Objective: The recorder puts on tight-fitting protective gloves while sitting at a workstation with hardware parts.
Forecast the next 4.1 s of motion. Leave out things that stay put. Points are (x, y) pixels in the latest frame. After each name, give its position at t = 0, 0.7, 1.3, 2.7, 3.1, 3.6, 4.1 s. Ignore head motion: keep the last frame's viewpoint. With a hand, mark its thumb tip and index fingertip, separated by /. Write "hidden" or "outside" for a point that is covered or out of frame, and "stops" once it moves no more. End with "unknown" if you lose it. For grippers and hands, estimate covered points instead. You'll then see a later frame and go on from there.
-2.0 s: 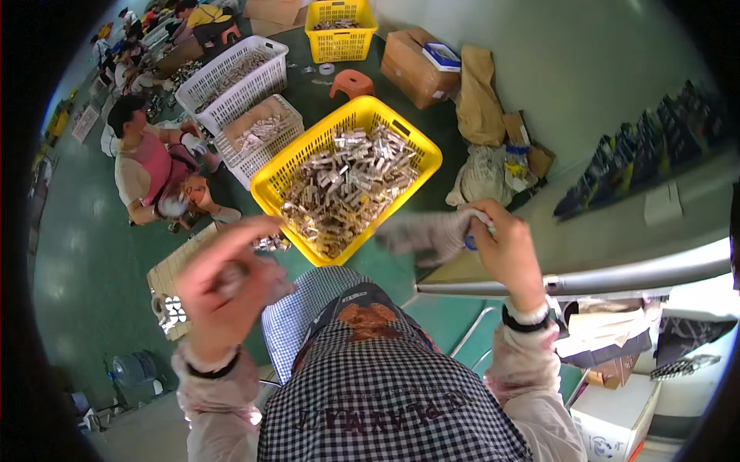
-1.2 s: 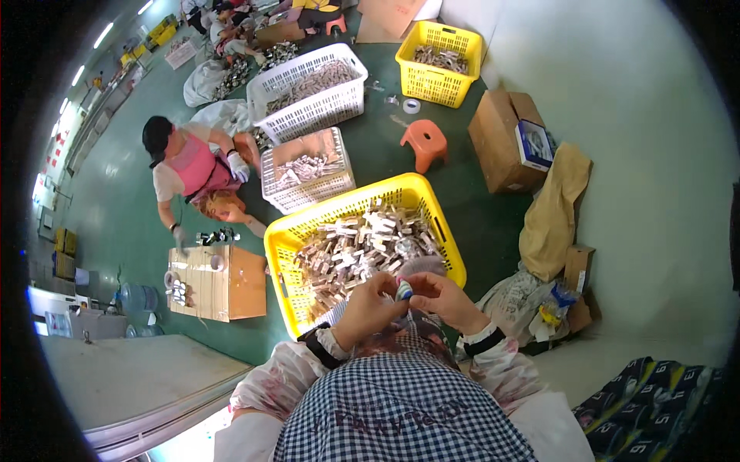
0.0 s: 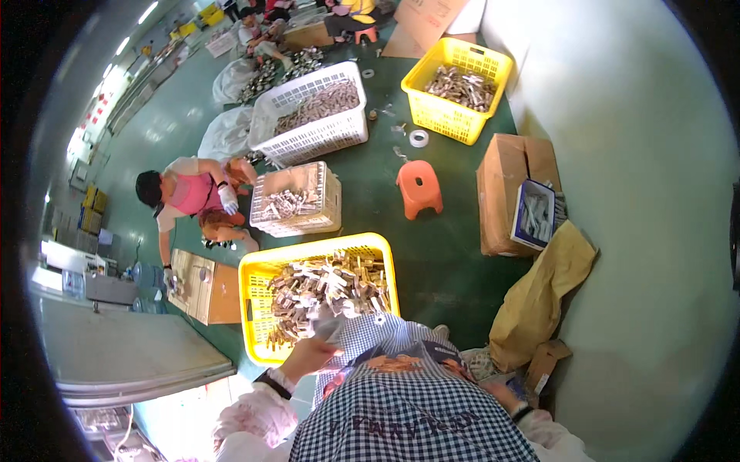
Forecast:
striped pale purple glove: (327, 329) (348, 279) (365, 238) hidden hidden hidden hidden
striped pale purple glove: (327, 326) (350, 277) (368, 240) hidden hidden hidden hidden
left hand: (336, 354)/(331, 348) (388, 390)/(385, 392) (381, 245)/(381, 251) (335, 199)/(341, 205) (331, 240)/(333, 245) (331, 248)/(336, 249) (337, 241)/(341, 240)
right hand: (477, 394)/(476, 393) (511, 271)/(510, 275) (464, 164)/(466, 170) (354, 109)/(358, 110) (308, 173)/(308, 171) (304, 178)/(303, 178) (312, 175)/(313, 173)

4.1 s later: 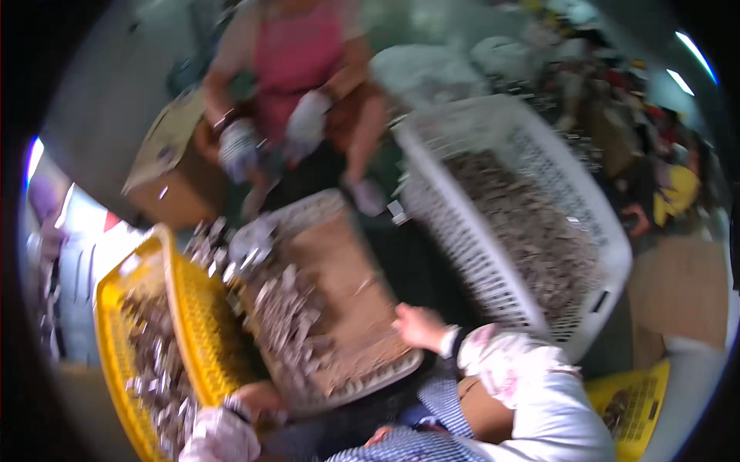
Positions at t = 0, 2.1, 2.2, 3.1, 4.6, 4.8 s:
striped pale purple glove: hidden (360, 345) (369, 338) (338, 346) (343, 347) (340, 335)
striped pale purple glove: hidden (303, 350) (306, 349) (364, 393) stops
white crate topped with cardboard and metal parts: (324, 303) (339, 330) stops
left hand: (274, 416)/(284, 415) (284, 340)/(277, 328) (291, 337)/(286, 326) (313, 343)/(323, 346) (325, 359)/(312, 348) (331, 347)/(313, 337)
right hand: (396, 323)/(403, 318) (353, 367)/(348, 346) (369, 346)/(363, 328) (355, 352)/(344, 332) (355, 371)/(342, 361) (340, 343)/(340, 329)

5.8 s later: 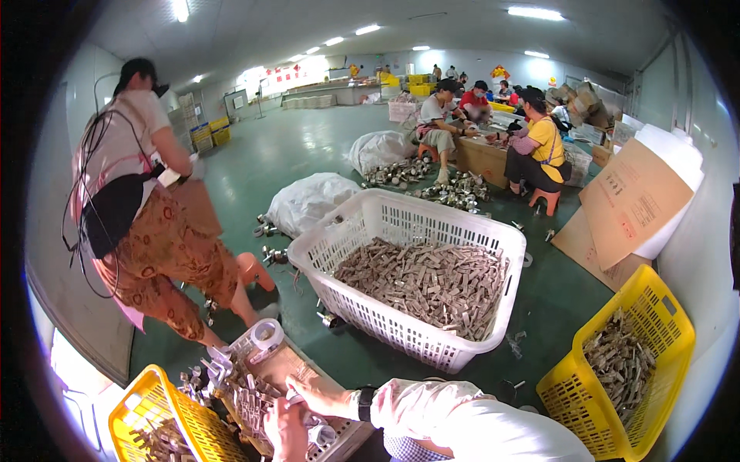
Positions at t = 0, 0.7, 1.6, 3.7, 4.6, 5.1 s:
striped pale purple glove: (294, 396) (278, 367) (280, 390) (298, 346) (305, 351) (305, 369)
left hand: (300, 416)/(303, 411) (289, 399)/(286, 390) (287, 406)/(284, 392) (323, 403)/(322, 376) (318, 391)/(313, 396) (314, 400)/(311, 399)
right hand: (301, 395)/(295, 387) (294, 381)/(291, 366) (296, 404)/(289, 401) (289, 332)/(283, 316) (285, 339)/(286, 312) (287, 378)/(294, 373)

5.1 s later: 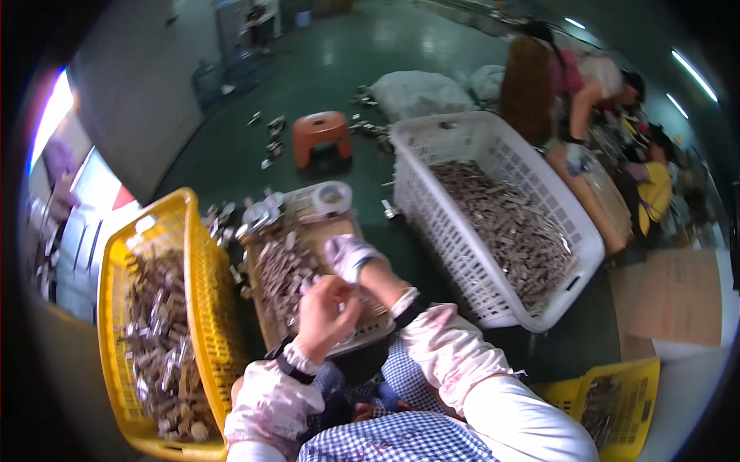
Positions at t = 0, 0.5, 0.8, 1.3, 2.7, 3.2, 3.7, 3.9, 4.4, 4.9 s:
striped pale purple glove: (350, 256) (347, 266) (348, 264) (327, 280) (303, 275) (355, 254) (360, 251) (360, 256) (362, 257) (358, 262)
left hand: (349, 295)/(345, 293) (331, 283)/(327, 280) (325, 277)/(329, 280) (322, 302)/(318, 295) (342, 293)/(331, 306) (341, 293)/(335, 289) (358, 275)/(361, 286) (360, 283)/(363, 294) (377, 296)/(360, 292) (347, 292)/(345, 273)
right hand: (323, 258)/(331, 255) (327, 276)/(332, 271) (319, 266)/(325, 253) (311, 307)/(303, 276) (299, 288)/(292, 268) (335, 228)/(329, 223) (370, 220)/(351, 210) (361, 215)/(336, 219) (355, 219)/(337, 224) (338, 244)/(346, 220)

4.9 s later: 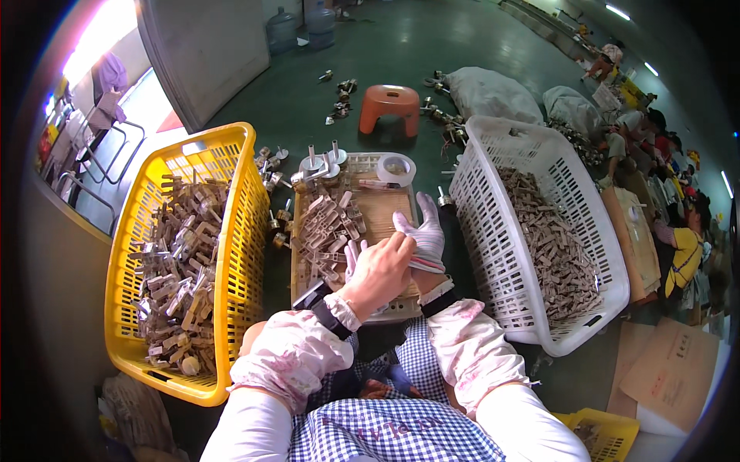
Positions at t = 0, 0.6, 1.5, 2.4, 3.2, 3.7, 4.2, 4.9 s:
striped pale purple glove: (423, 237) (438, 224) (437, 231) (411, 256) (361, 260) (412, 258) (441, 239) (410, 241)
left hand: (407, 263)/(411, 244) (411, 271)/(412, 257) (425, 276)/(421, 288) (407, 280)/(411, 277) (427, 288)/(419, 286) (423, 259)/(422, 251) (426, 282)/(424, 271) (425, 274)/(421, 292)
right hand: (406, 214)/(421, 193) (438, 192)/(446, 171) (441, 187)/(427, 176) (381, 256)/(386, 253) (332, 283)/(324, 257) (406, 221)/(395, 208) (448, 204)/(452, 199) (380, 228)/(395, 193)

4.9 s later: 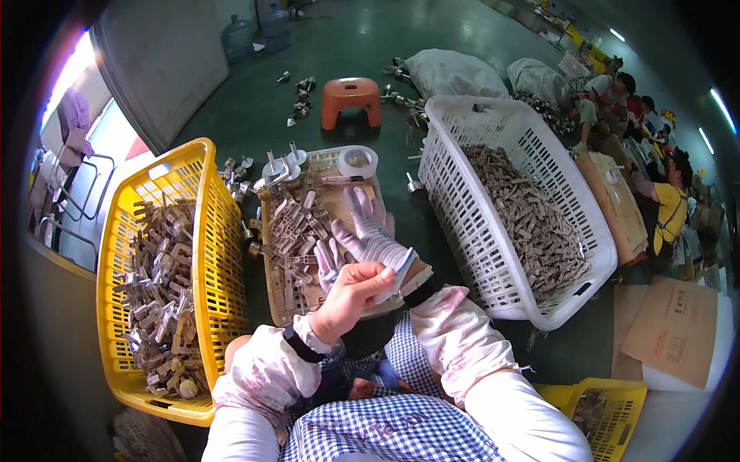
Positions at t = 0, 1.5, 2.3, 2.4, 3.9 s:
striped pale purple glove: (372, 234) (404, 217) (380, 229) (379, 229) (381, 238)
left hand: (389, 267)/(388, 286) (381, 267)/(374, 258) (390, 295)/(377, 295) (388, 292)/(376, 292) (357, 274)/(360, 267)
right hand: (343, 224)/(354, 187) (401, 178)/(426, 154) (349, 205)/(353, 176) (351, 212)/(354, 180) (400, 194)/(356, 167)

